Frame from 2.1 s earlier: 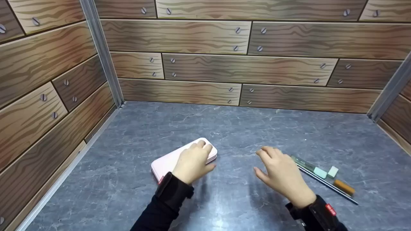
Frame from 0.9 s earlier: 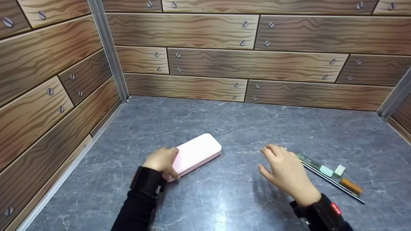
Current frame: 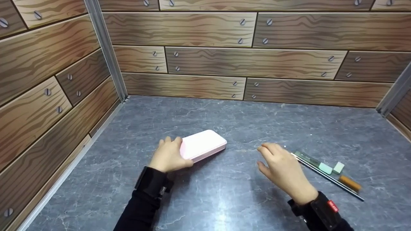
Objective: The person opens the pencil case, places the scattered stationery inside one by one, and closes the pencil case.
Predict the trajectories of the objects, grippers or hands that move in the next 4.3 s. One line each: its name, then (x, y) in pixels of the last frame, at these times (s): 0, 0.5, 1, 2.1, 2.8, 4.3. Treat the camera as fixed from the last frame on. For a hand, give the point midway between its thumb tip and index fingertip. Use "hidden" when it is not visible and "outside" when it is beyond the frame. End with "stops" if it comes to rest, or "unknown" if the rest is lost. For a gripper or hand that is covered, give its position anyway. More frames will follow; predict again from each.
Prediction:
pink pencil case: (196, 148) (218, 151) (233, 158) (244, 148) stops
left hand: (193, 156) (209, 156) (221, 161) (222, 148) stops

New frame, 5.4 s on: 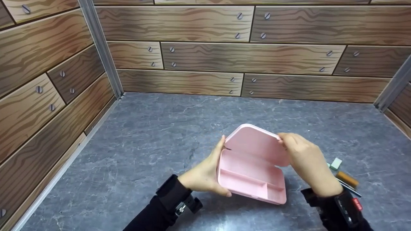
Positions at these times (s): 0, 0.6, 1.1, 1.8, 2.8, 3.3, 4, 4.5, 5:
pink pencil case: (253, 166) (257, 168) (258, 177) (253, 187) (213, 149) stops
left hand: (232, 165) (235, 169) (233, 151) (232, 155) (191, 134) (189, 139) stops
right hand: (284, 141) (285, 141) (276, 147) (263, 154) (251, 167) (250, 171) (229, 180) (225, 186) (225, 187)

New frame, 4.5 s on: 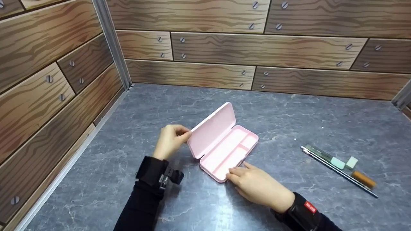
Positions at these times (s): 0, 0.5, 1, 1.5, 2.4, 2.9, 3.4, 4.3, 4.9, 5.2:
orange-brown eraser: (363, 179) (363, 179) (363, 179) (363, 179) (363, 179) (363, 179) (365, 179) (345, 165) (267, 155) (248, 161)
left hand: (198, 136) (200, 135) (218, 134) (238, 159) (238, 162) stops
right hand: (236, 182) (236, 183) (244, 166) (250, 160) (313, 160) (361, 175) (368, 186) (348, 171) (276, 158) (256, 162)

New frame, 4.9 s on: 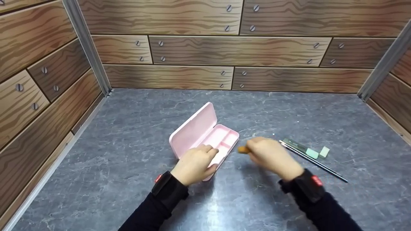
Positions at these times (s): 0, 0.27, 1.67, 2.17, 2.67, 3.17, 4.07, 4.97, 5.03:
orange-brown eraser: (245, 150) (227, 157) (219, 161) (211, 147) (224, 141) (229, 138) (231, 135) stops
left hand: (221, 161) (222, 161) (218, 164) (211, 152) (225, 145) (231, 139) stops
right hand: (255, 153) (237, 158) (228, 164) (224, 174) (225, 180) (223, 181) (223, 174) stops

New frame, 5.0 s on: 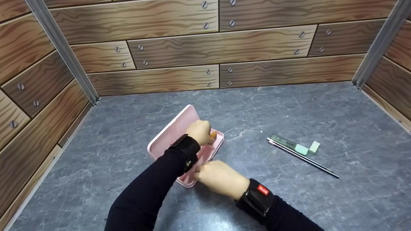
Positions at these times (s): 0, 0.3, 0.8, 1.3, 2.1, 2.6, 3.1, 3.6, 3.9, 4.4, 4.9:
left hand: (215, 140) (216, 142) (216, 143) (215, 141) (215, 145) (210, 152) (207, 152) stops
right hand: (210, 179) (209, 179) (209, 179) (210, 179) (210, 180) (211, 180) (212, 176) (227, 154) (253, 142) (276, 134) (304, 135)

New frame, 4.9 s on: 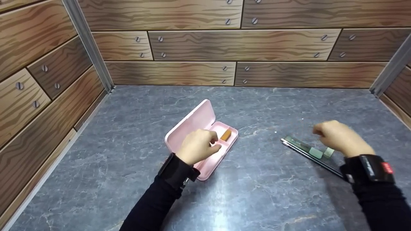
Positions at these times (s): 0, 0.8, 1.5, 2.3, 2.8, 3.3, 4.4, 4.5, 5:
pale green eraser: (329, 152) (329, 152) (293, 145) (252, 136) (229, 147) (228, 149) (219, 136) (220, 135) (231, 135)
left hand: (222, 147) (222, 146) (222, 146) (223, 145) (225, 150) (228, 152) (220, 142) (221, 140) (231, 139)
right hand: (320, 138) (329, 157) unknown

